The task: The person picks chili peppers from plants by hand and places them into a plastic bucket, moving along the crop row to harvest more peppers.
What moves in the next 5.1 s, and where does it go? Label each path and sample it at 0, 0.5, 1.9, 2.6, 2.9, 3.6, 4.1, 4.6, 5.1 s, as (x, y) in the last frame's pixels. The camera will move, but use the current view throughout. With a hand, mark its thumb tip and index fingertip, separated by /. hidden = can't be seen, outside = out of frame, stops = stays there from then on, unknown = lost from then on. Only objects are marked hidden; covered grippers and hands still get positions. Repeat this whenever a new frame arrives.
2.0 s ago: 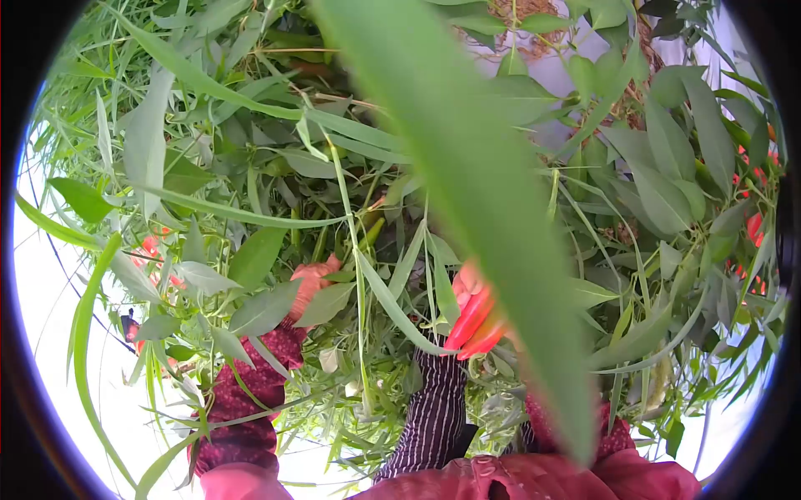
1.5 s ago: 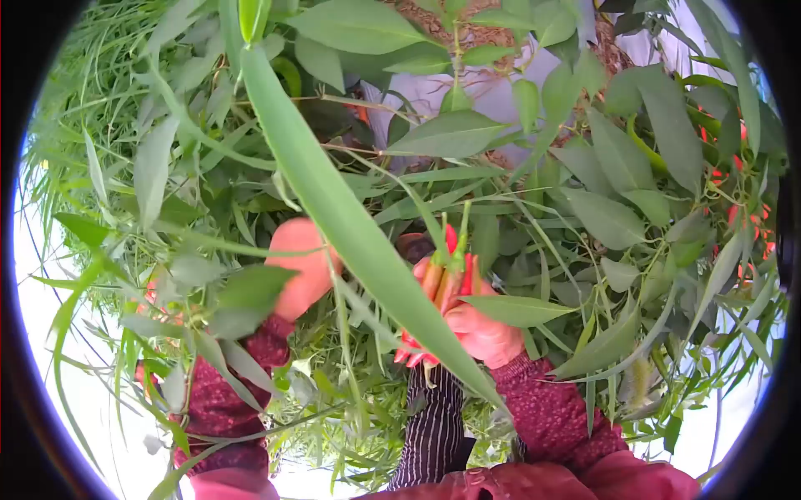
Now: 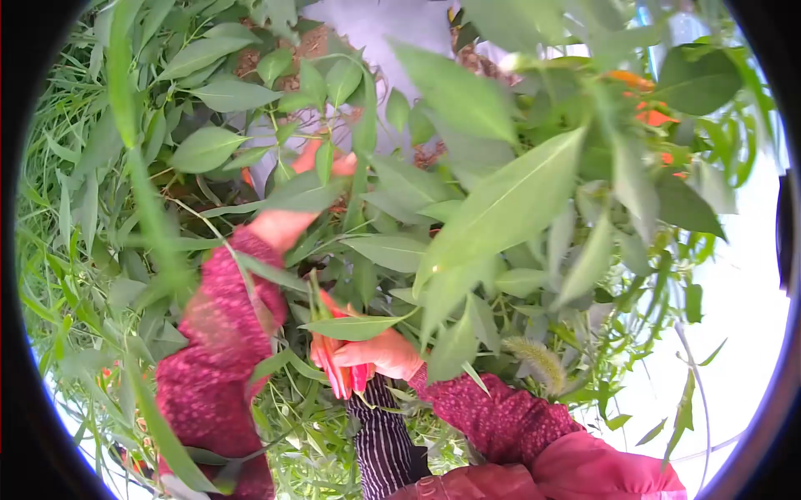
bunch of red chili peppers: (342, 354) (360, 411) hidden hidden hidden hidden hidden hidden hidden
left hand: (344, 180)/(345, 148) (702, 338)/(706, 290) (670, 396)/(691, 354) (661, 472)/(692, 432) (663, 487)/(699, 444) unknown
right hand: (337, 359)/(315, 338) (403, 480)/(386, 463) unknown

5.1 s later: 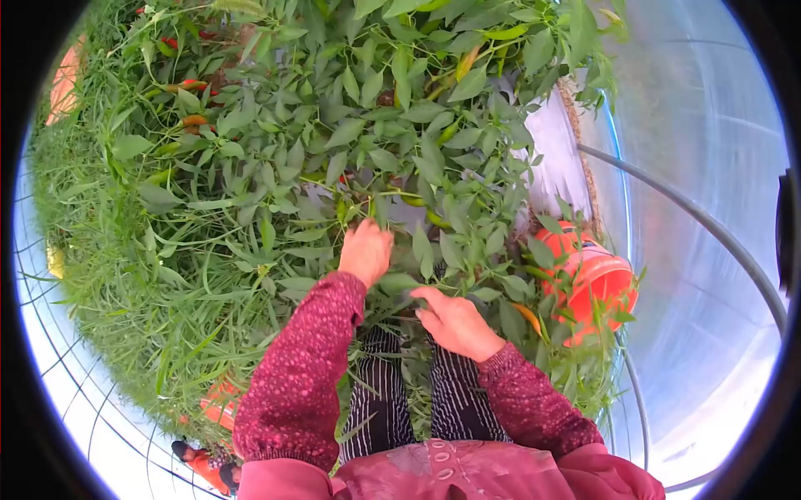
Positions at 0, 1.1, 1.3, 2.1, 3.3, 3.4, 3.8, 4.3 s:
handful of red chili peppers: hidden hidden (321, 156) (279, 186) (366, 218) (367, 216) (381, 204) (375, 202)
left hand: (388, 252)/(385, 241) (334, 161)/(332, 148) (334, 160)/(332, 148) (300, 164)/(300, 172) (412, 148)/(415, 147) (415, 142)/(416, 142) (365, 197)/(360, 189) (347, 199)/(355, 186)
right hand: (425, 315)/(422, 297) (332, 236)/(324, 231) (329, 231)/(322, 225) (345, 204)/(332, 202) (357, 216)/(349, 221) (358, 213)/(351, 220) (389, 195)/(375, 187) (398, 195)/(380, 188)

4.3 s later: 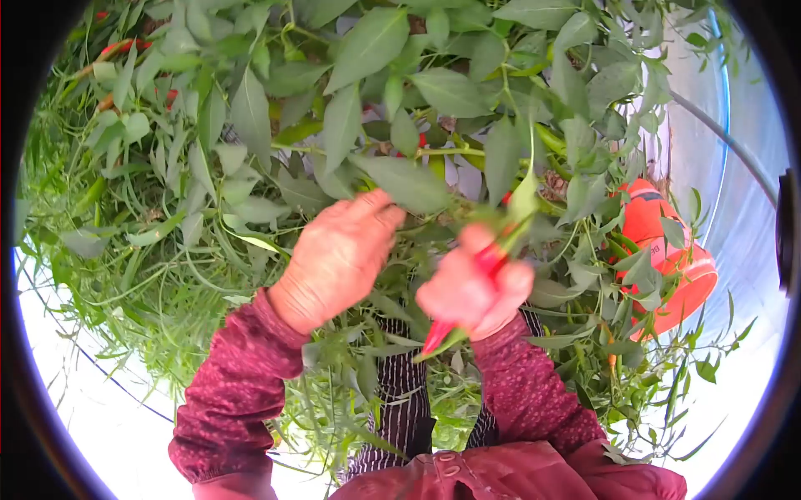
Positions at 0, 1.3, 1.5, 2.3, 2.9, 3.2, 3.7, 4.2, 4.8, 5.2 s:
handful of red chili peppers: (466, 294) (407, 345) (403, 349) (465, 278) (382, 343) (378, 336) (444, 327) (390, 340) (382, 311) (379, 289)
red chili pepper: hidden hidden (388, 231) (302, 220) hidden hidden hidden (435, 381) (422, 365) (428, 337)
red chili pepper: hidden (433, 137) (433, 137) (433, 137) (470, 131) (495, 128) (553, 123) (339, 191) hidden hidden
left hand: (380, 243)/(395, 213) (363, 176)/(355, 182) (359, 184)/(350, 197) (205, 218)/(226, 213) (468, 137)/(472, 128) (449, 127)/(449, 123) (530, 121)/(528, 105) (309, 190)/(306, 192) (362, 356)/(348, 323) (414, 362)/(393, 332)
right hand: (522, 273)/(476, 252) (404, 364)/(329, 320) (407, 384)/(324, 342) (458, 315)/(404, 282) (394, 395)/(345, 347) (388, 387)/(353, 343) (450, 391)/(403, 366) (368, 363)/(334, 345) (353, 293)/(340, 273) (363, 268)/(344, 256)

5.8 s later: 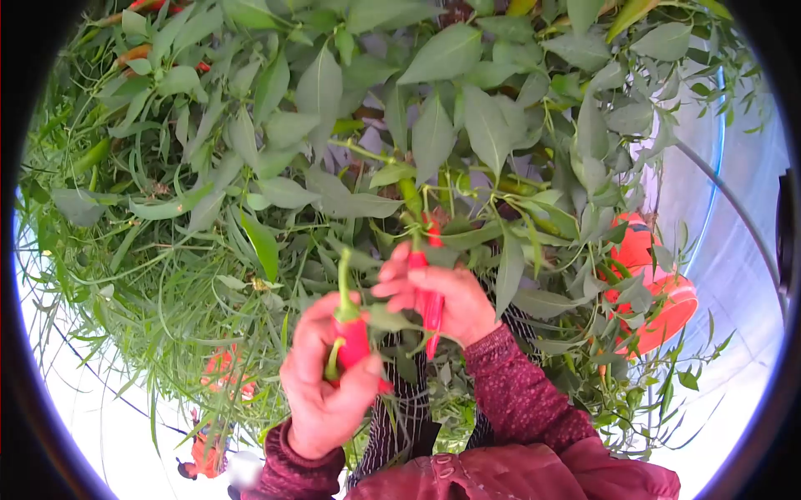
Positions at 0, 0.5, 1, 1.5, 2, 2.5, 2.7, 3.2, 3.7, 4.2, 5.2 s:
handful of red chili peppers: (427, 290) (404, 302) (387, 366) (382, 340) (362, 313) (359, 301) (364, 305) (367, 306) (382, 321) (555, 269) (544, 239)
red chili pepper: hidden hidden hidden hidden hidden hidden hidden hidden hidden (383, 73) (569, 295)
left hand: (383, 354)/(369, 329) (401, 296)/(376, 267) (467, 150)/(443, 107) (450, 151)/(449, 125) (364, 89)/(363, 86) (390, 95)/(383, 86) (383, 89)/(379, 76) (401, 68)/(396, 56) (372, 60)/(363, 44) outside/(244, 3) (555, 129)/(553, 115)
right hand: (414, 275)/(393, 254) (382, 335)/(368, 284) (353, 343)/(350, 323) (351, 338)/(341, 311) (353, 339)/(344, 307) (351, 330)/(341, 294) (349, 331)/(340, 298) (357, 329)/(342, 291) (383, 356)/(356, 311) (567, 293)/(516, 225) (547, 271)/(491, 209)

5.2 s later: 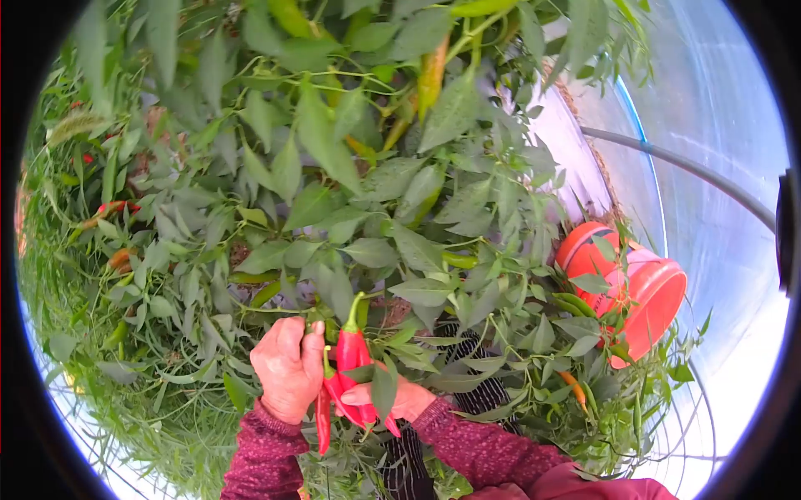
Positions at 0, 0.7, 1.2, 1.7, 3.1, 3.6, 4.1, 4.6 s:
handful of red chili peppers: (357, 375) (379, 371) (429, 338) (449, 356) (478, 331) (458, 362) (475, 361) (465, 363)
long curved red chili pepper: hidden hidden hidden (453, 78) (453, 78) (473, 86) (499, 111) (547, 143)
left hand: (316, 330)/(305, 330) (473, 182)/(485, 161) (496, 125)/(490, 120) (547, 174)/(551, 160) (434, 50)/(414, 63) (449, 56)/(425, 63) (482, 66)/(475, 73) (513, 71)/(521, 75)
right hand: (345, 397)/(324, 365) (373, 390)/(347, 369) (429, 361)/(410, 354) (437, 343)/(407, 327) (463, 299)/(440, 296) (433, 311)/(400, 297) (449, 308)/(414, 290) (439, 315)/(407, 296)

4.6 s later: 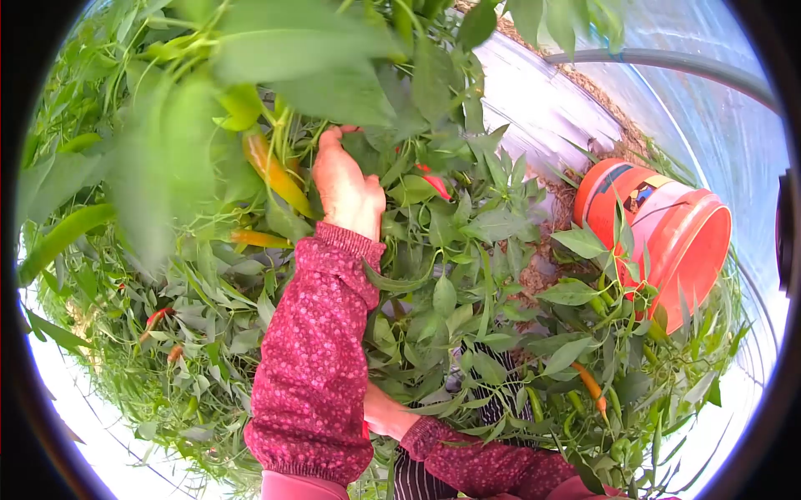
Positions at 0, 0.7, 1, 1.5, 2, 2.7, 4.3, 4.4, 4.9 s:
orange plastic bucket: (655, 237) (655, 237) (655, 237) (655, 237) (655, 237) (655, 237) (675, 248) (677, 248) (677, 265)
handful of red chili peppers: (370, 422) (363, 422) (373, 402) (369, 403) (362, 397) (376, 428) hidden hidden hidden
long curved red chili pepper: (423, 177) (366, 182) (369, 148) (398, 145) (436, 193) (385, 362) hidden hidden hidden
red chili pepper: (330, 114) (330, 114) (330, 114) (330, 114) (406, 90) (385, 226) hidden hidden hidden
left hand: (332, 127)/(350, 119) (331, 136)/(331, 133) (333, 116)/(324, 115) (341, 95)/(341, 100) (372, 92)/(375, 83) (296, 231)/(338, 209) (522, 483)/(520, 474) (499, 498)/(500, 487) outside
right hand: (324, 395)/(317, 374) (331, 393)/(333, 381) (340, 387)/(332, 376) (338, 385)/(328, 374) (333, 384)/(325, 370) (368, 436)/(349, 428) (648, 353)/(649, 342) (663, 345)/(660, 333) (657, 473)/(665, 453)

